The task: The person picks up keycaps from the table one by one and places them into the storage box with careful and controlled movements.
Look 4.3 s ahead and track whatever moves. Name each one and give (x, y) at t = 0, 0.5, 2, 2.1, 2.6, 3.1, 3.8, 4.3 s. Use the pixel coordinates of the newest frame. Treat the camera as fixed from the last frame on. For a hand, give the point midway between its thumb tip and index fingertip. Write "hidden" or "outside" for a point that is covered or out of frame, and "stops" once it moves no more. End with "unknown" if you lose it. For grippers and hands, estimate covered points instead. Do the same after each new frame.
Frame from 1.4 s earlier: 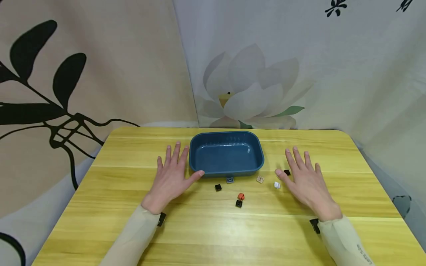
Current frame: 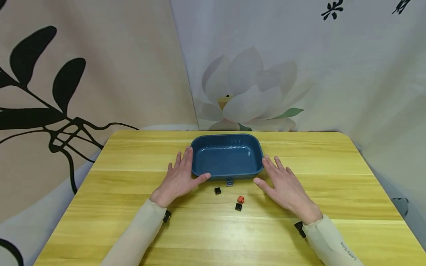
black keycap: hidden hidden (293, 178) (293, 179) (290, 171) (277, 163) (256, 158) (246, 157)

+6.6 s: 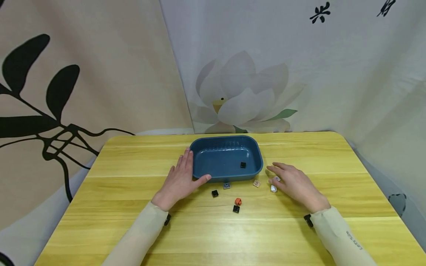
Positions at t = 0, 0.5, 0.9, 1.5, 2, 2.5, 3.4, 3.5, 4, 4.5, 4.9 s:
white keycap: (277, 179) (277, 179) (277, 180) (279, 177) (277, 171) (264, 164) (240, 160) (239, 160) (239, 161) stops
right hand: (265, 174) (267, 180) (269, 181) (271, 178) (268, 172) (256, 166) (232, 162) (232, 162) (232, 163) (231, 164) (231, 160)

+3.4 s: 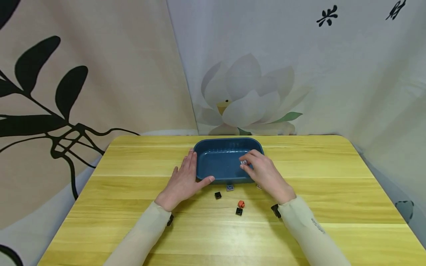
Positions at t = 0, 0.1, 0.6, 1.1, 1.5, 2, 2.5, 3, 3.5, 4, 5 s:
right hand: (236, 164) (236, 164) (235, 165) (234, 166) (234, 162) (248, 156) (264, 160) (268, 172) (266, 183) (265, 190) (270, 193)

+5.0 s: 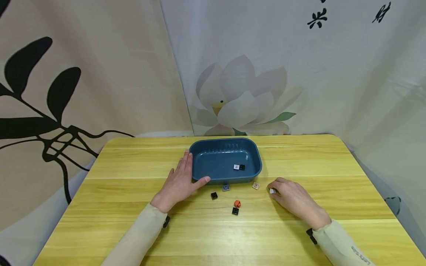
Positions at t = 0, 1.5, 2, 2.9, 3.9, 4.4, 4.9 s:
white keycap: (272, 191) (272, 178) (265, 171) (246, 164) hidden hidden hidden
right hand: (266, 192) (265, 178) (258, 171) (239, 166) (231, 165) (244, 159) (252, 180)

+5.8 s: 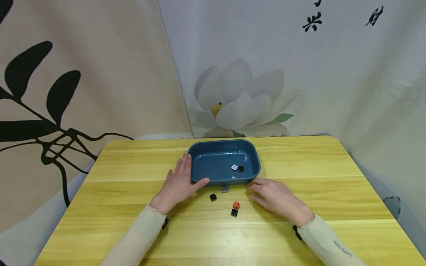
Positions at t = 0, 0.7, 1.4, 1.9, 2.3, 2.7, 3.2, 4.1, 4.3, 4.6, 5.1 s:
pale pink keycap: hidden (259, 194) (263, 190) (267, 185) (264, 179) (257, 171) (250, 166) (240, 167) (239, 168) (238, 170) (237, 172)
right hand: (245, 193) (252, 196) (257, 191) (258, 185) (256, 180) (249, 173) (241, 169) (231, 167) stops

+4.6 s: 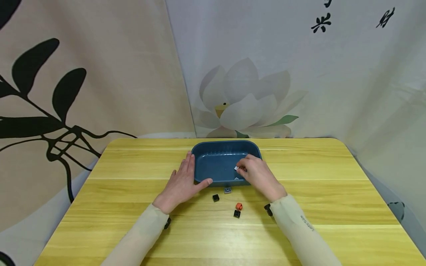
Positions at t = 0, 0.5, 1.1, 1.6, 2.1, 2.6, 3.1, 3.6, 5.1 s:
pale pink keycap: hidden hidden hidden hidden hidden (167, 197) (166, 197) (166, 197) (201, 171)
right hand: (233, 170) (233, 167) (250, 160) (251, 166) unknown

